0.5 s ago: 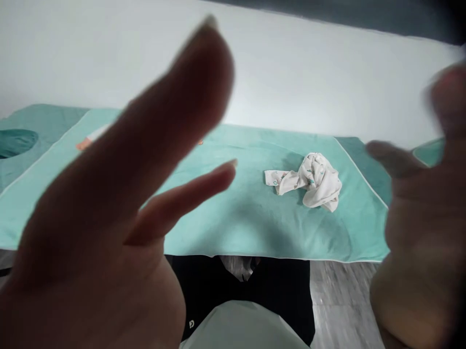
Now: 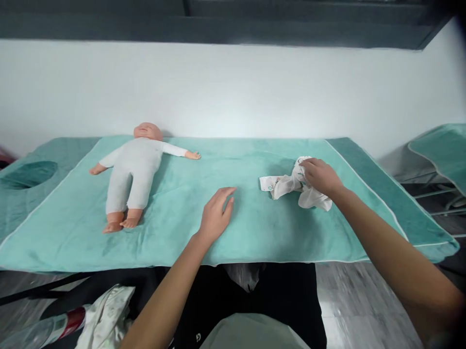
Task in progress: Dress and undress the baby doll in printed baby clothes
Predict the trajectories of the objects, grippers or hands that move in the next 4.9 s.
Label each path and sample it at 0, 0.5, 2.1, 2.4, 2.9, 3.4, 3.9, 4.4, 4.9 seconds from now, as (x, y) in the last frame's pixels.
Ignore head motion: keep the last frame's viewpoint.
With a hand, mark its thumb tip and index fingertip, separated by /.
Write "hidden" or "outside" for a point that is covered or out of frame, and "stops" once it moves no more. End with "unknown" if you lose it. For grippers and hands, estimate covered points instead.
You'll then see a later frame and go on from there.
white printed baby shirt: (293, 184) (299, 183) (298, 189) (300, 189) (310, 185) (294, 182) (227, 188) (224, 199) (224, 184)
white printed baby pants: (307, 176) (316, 179) (255, 170) (262, 173) (342, 173) (344, 195) stops
left hand: (232, 203)/(237, 192) (240, 205)/(245, 202) (259, 189)/(254, 169) (253, 185)/(254, 173) (287, 192)/(283, 182) (257, 158)/(258, 152) (166, 164)/(167, 143) (206, 175)/(197, 175) (186, 164)/(191, 163)
right hand: (307, 174)/(300, 167) (317, 168)/(310, 161) (271, 160)/(268, 162) (295, 185)/(292, 169) (344, 179)/(351, 172) (327, 193)/(335, 178) (232, 162)/(236, 165) (217, 174)/(219, 172) (260, 158)/(260, 156)

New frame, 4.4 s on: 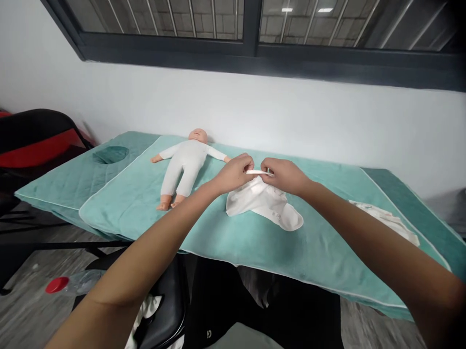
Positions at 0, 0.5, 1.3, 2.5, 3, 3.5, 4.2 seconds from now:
white printed baby shirt: (262, 200) (263, 187) (265, 209) (268, 185) (264, 183) (263, 181) (262, 179)
left hand: (255, 175)/(249, 173) (238, 164)/(242, 164) (237, 179)/(227, 180) (251, 186)/(252, 179) (253, 175)/(253, 165) (250, 173)/(253, 169) (284, 195)/(283, 195)
right hand: (262, 176)/(264, 175) (302, 170)/(301, 168) (317, 190)/(316, 189) (310, 182)/(312, 180) (272, 181)/(275, 176) (278, 177)/(280, 171) (304, 178)/(300, 184)

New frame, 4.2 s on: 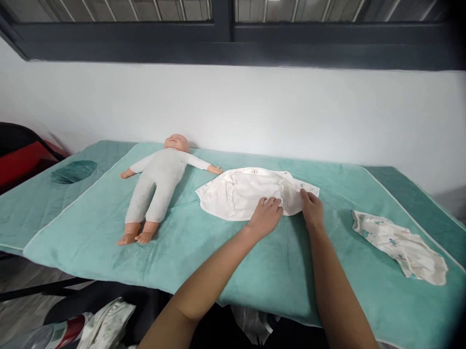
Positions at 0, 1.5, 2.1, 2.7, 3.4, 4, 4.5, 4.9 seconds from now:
baby doll with white cloth body: (163, 173) (163, 173) (163, 173) (163, 173) (163, 173) (164, 173) (234, 179) (260, 197)
white printed baby shirt: (252, 192) (254, 196) (257, 198) (255, 201) (285, 205) stops
left hand: (279, 212)/(278, 211) (198, 187)/(196, 187) (239, 221)/(243, 214) (239, 222)/(240, 223) (145, 180)/(143, 181) (148, 181)/(157, 174) (224, 192)/(224, 182) (249, 206)/(248, 200)
right hand: (302, 190)/(297, 195) (255, 221)/(251, 218) (265, 205)/(268, 194) (259, 186)/(267, 177) (200, 157)/(203, 156) (170, 151)/(172, 150) (237, 149)/(236, 150) (261, 168)/(268, 160)

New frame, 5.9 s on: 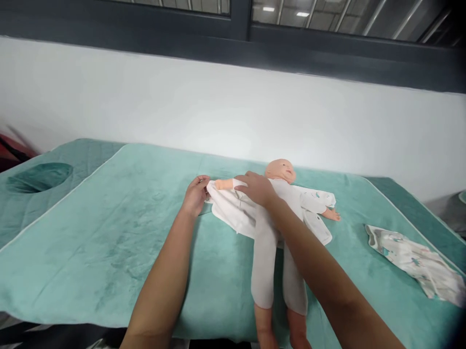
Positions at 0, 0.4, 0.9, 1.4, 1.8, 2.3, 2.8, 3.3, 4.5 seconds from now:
baby doll with white cloth body: (282, 206) (278, 207) (278, 208) (279, 207) (278, 214) (277, 214) (276, 206) (303, 225) (264, 216)
white printed baby shirt: (234, 210) (231, 217) (235, 223) (240, 220) (239, 215) (238, 207) (247, 199) (340, 227) (312, 225)
left hand: (212, 181)/(209, 179) (217, 181)/(212, 181) (235, 190)/(235, 188) (249, 195)/(247, 195) (243, 197)/(239, 190) (244, 195)/(243, 197) (262, 172)/(257, 178) (315, 212)/(320, 211) (284, 185)/(288, 180)
right hand: (236, 187)/(234, 181) (237, 193)/(237, 186) (236, 196)/(236, 191) (240, 190)/(239, 187) (255, 189)/(250, 185) (293, 196)/(291, 212) (282, 199)/(279, 193) unknown

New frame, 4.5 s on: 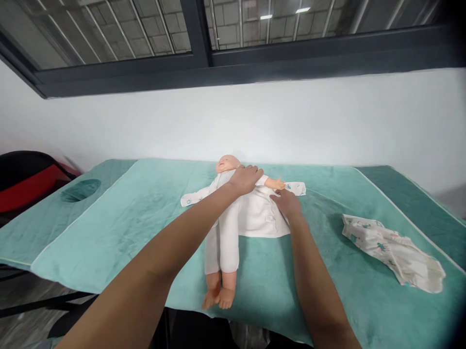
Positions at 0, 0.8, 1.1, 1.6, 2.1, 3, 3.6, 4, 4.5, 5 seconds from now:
baby doll with white cloth body: (227, 208) (233, 212) (229, 209) (231, 214) (231, 209) outside stops
white printed baby shirt: (261, 213) (255, 197) (239, 192) (222, 206) (196, 221) stops
white printed baby pants: (392, 250) (392, 250) (392, 250) (392, 250) (387, 240) (245, 237) (230, 234) (229, 237) (220, 232) (227, 229)
left hand: (254, 181)/(258, 177) (270, 177)/(268, 176) (236, 174)/(237, 176) (226, 206)/(226, 196) (228, 203)/(220, 192) (233, 230)/(232, 201) (206, 224)/(216, 184) (198, 231)/(216, 213) (189, 211)/(215, 197) (206, 213)/(201, 203)
right hand: (272, 196)/(274, 193) (260, 192)/(257, 175) (242, 218)/(229, 203) (253, 198)/(255, 203) (354, 235)/(362, 240) (207, 225)/(233, 210) (188, 206)/(211, 205) (210, 213)/(222, 215) (205, 235)/(216, 225) (204, 212)/(219, 213)

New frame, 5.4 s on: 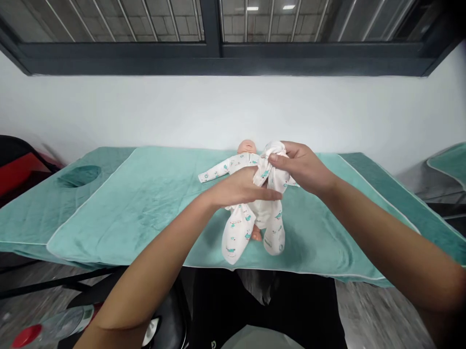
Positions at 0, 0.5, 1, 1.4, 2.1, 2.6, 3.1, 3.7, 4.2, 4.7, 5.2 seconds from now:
baby doll with white cloth body: (245, 162) (245, 162) (245, 162) (245, 162) (245, 162) (245, 162) (245, 162) (251, 179) (259, 172) (251, 164) (237, 156)
white printed baby pants: (258, 206) (248, 206) (228, 218) (237, 234) (238, 212) (247, 244) (255, 244) (255, 222) (256, 213) (248, 199) (237, 192)
left hand: (283, 185)/(274, 184) (259, 173)/(262, 168) (252, 180)/(253, 176) (250, 213)/(249, 208) (245, 183)/(248, 175) (258, 229)/(262, 223) (264, 229)/(266, 224) (249, 198)/(254, 196) (255, 190)/(251, 191) (249, 174)/(249, 178) (237, 175)/(240, 181)
right hand: (272, 158)/(268, 164) (267, 180)/(259, 179) (260, 216)/(249, 210) (256, 189)/(245, 199) (256, 200)/(248, 201) (260, 226)/(263, 229) (270, 224)/(267, 222) (267, 200)/(269, 202) (269, 196)/(269, 193) (267, 196)/(266, 198) (243, 182)/(241, 182)

